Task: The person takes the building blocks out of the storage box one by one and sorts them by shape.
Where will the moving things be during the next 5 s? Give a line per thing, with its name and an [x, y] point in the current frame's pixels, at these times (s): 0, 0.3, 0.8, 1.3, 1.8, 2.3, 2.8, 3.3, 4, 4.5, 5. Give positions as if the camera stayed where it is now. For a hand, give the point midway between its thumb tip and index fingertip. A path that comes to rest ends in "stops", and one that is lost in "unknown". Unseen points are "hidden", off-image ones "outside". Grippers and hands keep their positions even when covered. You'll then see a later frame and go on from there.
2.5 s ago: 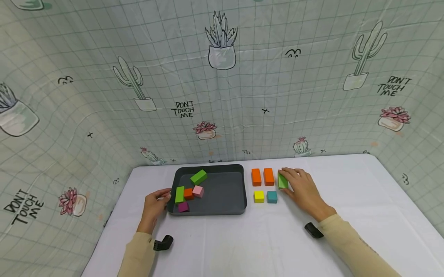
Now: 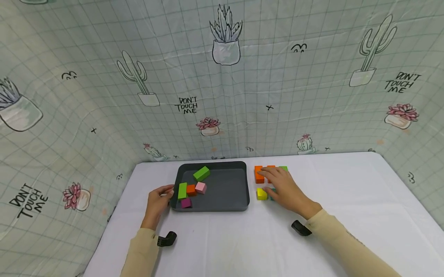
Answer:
pink cube: [201, 188] [201, 188] [201, 188] [201, 188] [201, 188] [199, 188] [199, 190] [203, 195] [226, 188] [242, 185] [266, 185]
right hand: [262, 180] [244, 185] [227, 189] [212, 189] [205, 188] [202, 190] [202, 190] [206, 192] [227, 187] [243, 185] [267, 185]

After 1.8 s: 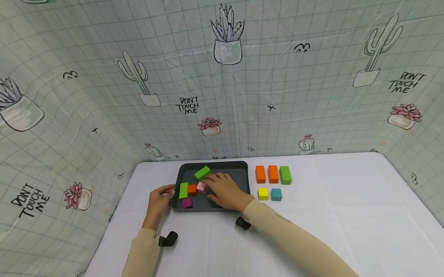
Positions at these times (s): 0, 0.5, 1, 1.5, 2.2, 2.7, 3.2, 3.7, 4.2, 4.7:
pink cube: [201, 187] [200, 188] [200, 189] [204, 195] [227, 188] [243, 185] [267, 185] [291, 192] stops
right hand: [207, 188] [203, 190] [203, 190] [207, 192] [228, 187] [245, 185] [268, 186] [292, 192] stops

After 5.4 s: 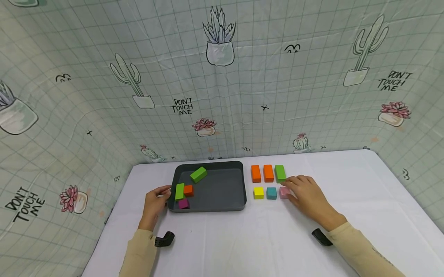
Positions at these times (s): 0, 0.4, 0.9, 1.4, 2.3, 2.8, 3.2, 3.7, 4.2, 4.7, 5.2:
orange cube: [188, 190] [188, 190] [188, 190] [188, 190] [188, 190] [188, 190] [187, 191] [187, 191] [196, 194] [214, 188] [236, 181]
right hand: [284, 189] [272, 192] [245, 190] [216, 188] [197, 185] [191, 186] [189, 191] [189, 189] [198, 190] [215, 187] [236, 181]

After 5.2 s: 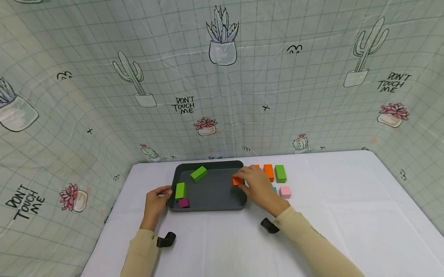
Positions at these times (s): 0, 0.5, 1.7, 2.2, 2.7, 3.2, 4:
orange cube: [237, 181] [262, 181] [300, 191] stops
right hand: [237, 181] [262, 182] [301, 190] [297, 192] [296, 191] [290, 189] [256, 183]

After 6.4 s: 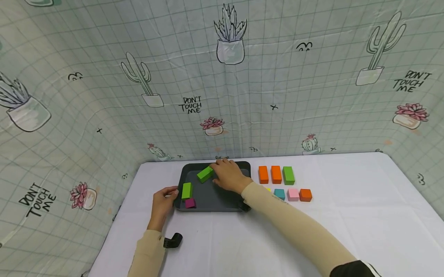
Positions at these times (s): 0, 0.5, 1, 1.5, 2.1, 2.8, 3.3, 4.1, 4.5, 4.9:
green rectangular block: [205, 174] [204, 175] [203, 176] [208, 181] [213, 179] [229, 175] [247, 176] [289, 173] [302, 170] [304, 174]
right hand: [214, 173] [210, 173] [206, 176] [207, 179] [213, 179] [230, 175] [248, 176] [289, 174] [303, 173] [304, 174]

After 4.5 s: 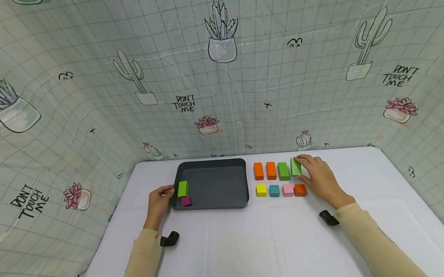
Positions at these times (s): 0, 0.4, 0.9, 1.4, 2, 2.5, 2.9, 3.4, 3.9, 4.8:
right hand: [296, 168] [298, 170] [296, 170] [297, 170] [283, 169] [252, 182] [233, 185] [215, 186] [202, 183] [188, 183]

